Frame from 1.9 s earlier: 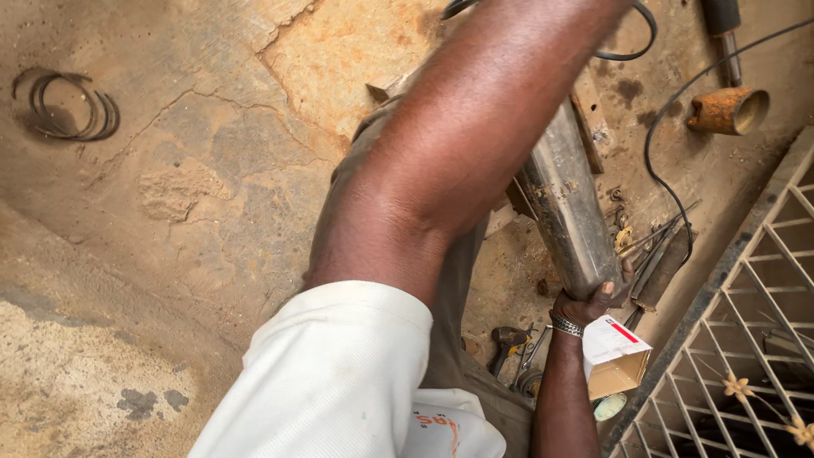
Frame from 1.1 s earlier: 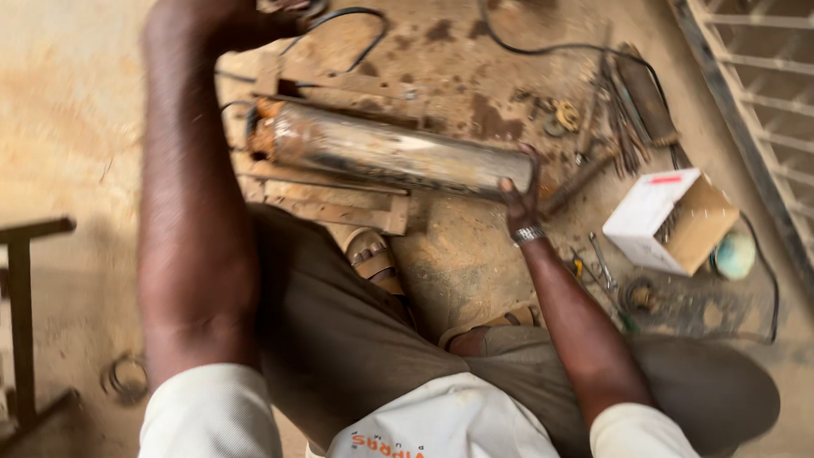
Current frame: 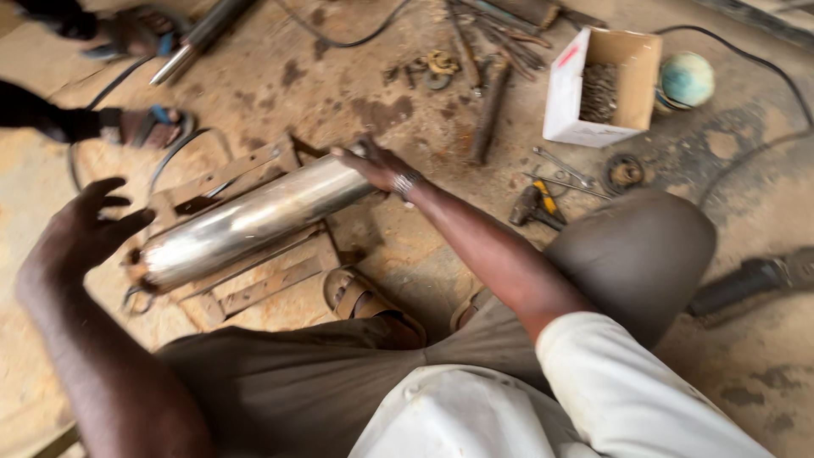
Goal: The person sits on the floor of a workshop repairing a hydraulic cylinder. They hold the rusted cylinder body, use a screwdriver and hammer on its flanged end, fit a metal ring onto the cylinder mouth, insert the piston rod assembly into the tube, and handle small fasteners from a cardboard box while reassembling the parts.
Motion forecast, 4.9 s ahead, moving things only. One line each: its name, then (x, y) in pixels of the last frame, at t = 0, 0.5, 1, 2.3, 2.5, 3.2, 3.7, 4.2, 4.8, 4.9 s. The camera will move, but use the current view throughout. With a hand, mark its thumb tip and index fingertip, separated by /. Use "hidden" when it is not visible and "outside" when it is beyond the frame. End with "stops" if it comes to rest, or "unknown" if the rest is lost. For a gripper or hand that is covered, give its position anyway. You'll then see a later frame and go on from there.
white cardboard box of fasteners: (602, 87) (602, 87) (602, 87) (602, 87) (602, 87) (602, 87) (602, 87) (596, 92) (572, 31) (572, 31)
left hand: (155, 216)/(120, 179) (182, 190)/(151, 147) (200, 184)/(168, 138) (303, 332)/(306, 332) (312, 329)/(318, 333) (187, 214)/(174, 171) (386, 203)/(388, 161) (389, 204)/(393, 161) (379, 193)/(376, 157) (373, 192)/(373, 155)
right hand: (327, 150)/(355, 131) (327, 191)/(329, 127) (312, 146)/(331, 134) (420, 230)/(420, 223) (406, 227)/(409, 224) (476, 231)/(473, 222) (531, 201)/(545, 190) (549, 122)/(631, 129) (501, 106)/(508, 71) (497, 109)/(488, 69)

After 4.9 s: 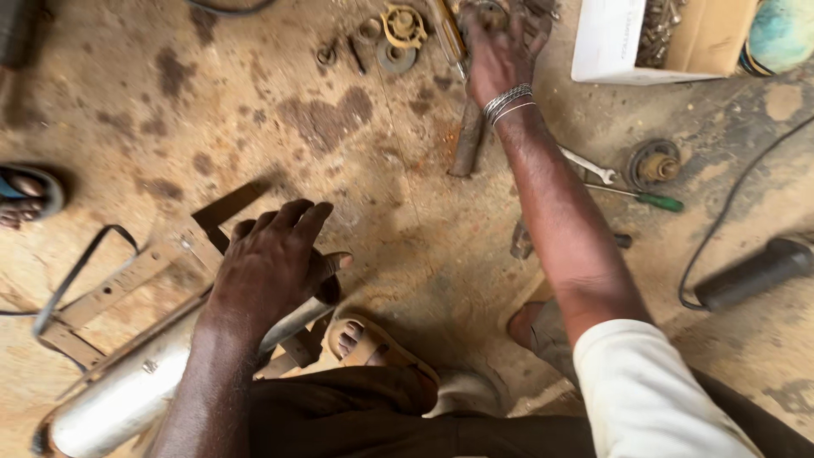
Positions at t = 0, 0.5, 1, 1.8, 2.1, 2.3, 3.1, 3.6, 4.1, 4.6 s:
flat metal flange ring with three holes: (483, 20) (486, 44) (470, 88) (266, 319) (212, 384) (214, 385) (295, 302) (336, 211) (294, 227) (284, 217)
green-handled screwdriver: (626, 193) (626, 193) (626, 193) (626, 193) (626, 193) (626, 193) (626, 193) (626, 193) (629, 197) (610, 183)
left hand: (337, 263)/(325, 202) (330, 266)/(319, 204) (384, 240)/(364, 183) (249, 202)/(371, 133) (232, 199)/(371, 150) (254, 182)/(368, 172) (327, 199)/(400, 178) (273, 181)/(361, 157) (241, 163)/(308, 137) (248, 140)/(313, 92)
right hand: (483, 62)/(467, 0) (481, 65)/(480, 9) (507, 107)/(503, 69) (338, 292)/(376, 284) (331, 317)/(375, 309) (336, 325)/(391, 315) (354, 289)/(369, 251) (425, 185)/(425, 163) (580, 181)/(581, 163) (638, 112)/(645, 103)

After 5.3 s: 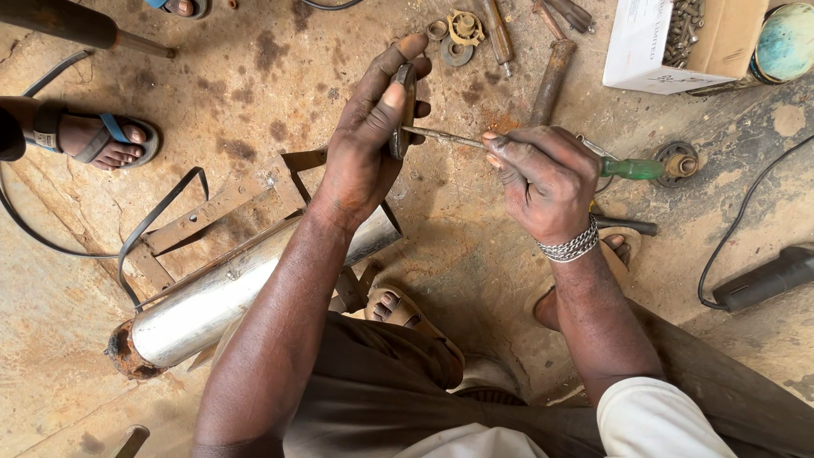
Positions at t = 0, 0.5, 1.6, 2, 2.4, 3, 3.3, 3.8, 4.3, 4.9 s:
flat metal flange ring with three holes: (403, 111) (435, 131) (459, 156) (460, 161) (460, 163) (452, 221) (476, 281) (469, 246) (463, 245) (459, 214)
green-handled screwdriver: (534, 150) (492, 183) (516, 160) (504, 171) (518, 171) (500, 163) (492, 160) (581, 166) (583, 172) (598, 168)
left hand: (405, 98)/(408, 41) (467, 180)/(458, 81) (462, 210)/(500, 137) (460, 212)/(499, 143) (466, 213)/(501, 145) (379, 228)/(485, 178) (404, 314)/(533, 254) (384, 197)/(512, 220) (396, 174)/(475, 205) (379, 156)/(475, 175)
right hand: (500, 140)/(496, 137) (485, 179)/(480, 189) (500, 159)/(513, 159) (494, 184)/(483, 172) (500, 166)/(500, 165) (489, 169)/(491, 165) (495, 162)/(495, 170) (546, 166)/(544, 165) (526, 167)/(529, 167) (537, 170)/(537, 165)

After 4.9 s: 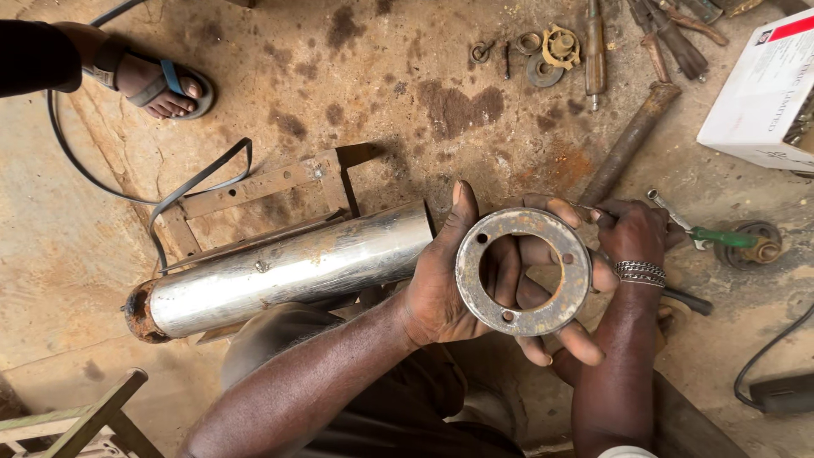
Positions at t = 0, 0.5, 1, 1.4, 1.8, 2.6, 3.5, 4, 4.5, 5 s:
flat metal flange ring with three holes: (523, 271) (523, 255) (514, 233) (509, 213) (485, 209) (405, 259) (411, 256) (411, 252) stops
green-handled screwdriver: (668, 228) (654, 232) (639, 235) (641, 224) stops
thin wire snap ring: (663, 234) (663, 234) (663, 234) (663, 234) (663, 234) (663, 234) (663, 234) (663, 234) (681, 236) (698, 238)
left hand: (447, 183)/(554, 234) (442, 174)/(554, 208) (436, 170)/(545, 182) (511, 196)/(515, 169) (493, 197)/(474, 159) (480, 189)/(465, 157) (474, 191)/(457, 161) (448, 243)/(445, 196) (457, 243)/(446, 193) (460, 233)/(449, 182)
right hand: (597, 212)/(598, 206) (596, 215)/(597, 206) (592, 217)/(595, 211) (570, 212)/(571, 189) (488, 243)/(481, 235) (412, 271)/(413, 267) (425, 256)/(424, 247) (543, 184)/(565, 164) (628, 221)/(640, 226) (647, 223)/(655, 225)

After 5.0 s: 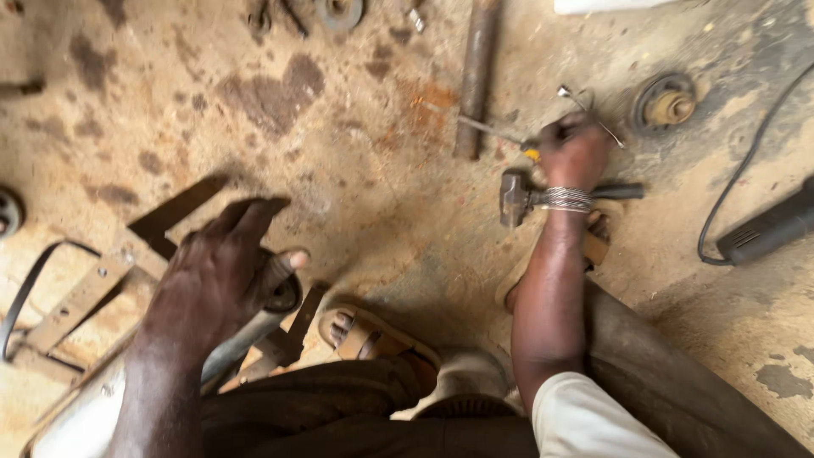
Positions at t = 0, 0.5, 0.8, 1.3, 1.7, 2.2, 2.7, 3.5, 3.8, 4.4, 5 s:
shiny steel cylinder tube with rusty end: (127, 388) (127, 388) (132, 381) (142, 374) (125, 385) (117, 391) (113, 397) (131, 382) stops
thin wire snap ring: (598, 121) (434, 192) (298, 251) (309, 252) (276, 268) (280, 273) (268, 273) (282, 265) (278, 263) (280, 265) (289, 289)
left hand: (300, 257)/(276, 197) (292, 280)/(232, 191) (296, 308)/(227, 239) (278, 277)/(260, 224) (260, 289)/(246, 252) (274, 290)/(257, 277) (261, 278)/(255, 265) (268, 280)/(248, 226) (262, 277)/(250, 238) (312, 310)/(256, 247) (274, 286)/(257, 255)
right hand: (551, 119)/(560, 118) (477, 126)/(467, 120) (311, 195)/(310, 201) (319, 210)/(319, 212) (272, 235)/(272, 234) (279, 222)/(279, 226) (272, 233)/(267, 235) (303, 245)/(302, 237) (299, 241)/(290, 232) (298, 249)/(286, 234) (298, 259)/(287, 240)

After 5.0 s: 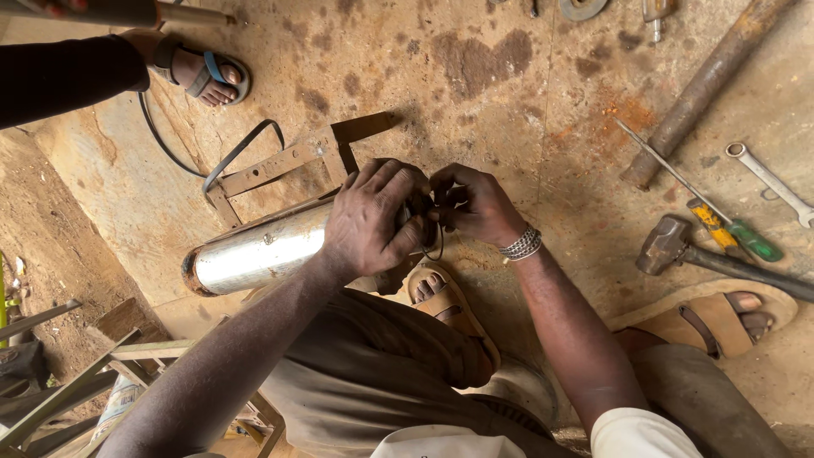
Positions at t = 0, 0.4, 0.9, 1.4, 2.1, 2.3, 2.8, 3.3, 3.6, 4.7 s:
flat metal flange ring with three holes: (424, 219) (416, 216) (420, 220) (422, 220) (421, 217) (410, 200) (415, 211) (417, 213) (415, 209) (419, 193)
thin wire snap ring: (432, 229) (438, 215) (430, 203) (431, 203) (426, 200) (420, 212) (419, 193) (423, 196) (418, 193) hidden
yellow-handled tool: (712, 225) (712, 225) (712, 225) (712, 225) (712, 225) (712, 225) (712, 225) (712, 225) (712, 225) (747, 177)
left hand: (421, 221)/(416, 191) (415, 228)/(420, 174) (441, 259)/(424, 163) (435, 253)/(424, 179) (436, 239)/(410, 187) (426, 231)/(409, 172) (425, 251)/(403, 175) (426, 251)/(417, 174) (419, 243)/(409, 177) (423, 225)/(405, 165)
right hand: (435, 211)/(434, 192) (448, 186)/(450, 187) (438, 172)/(443, 176) (439, 194)/(428, 178) (418, 191)/(422, 202) (422, 197)/(423, 226) (408, 176)/(405, 170) (412, 180)/(419, 173) (401, 175)/(408, 169) (735, 167)/(752, 159)

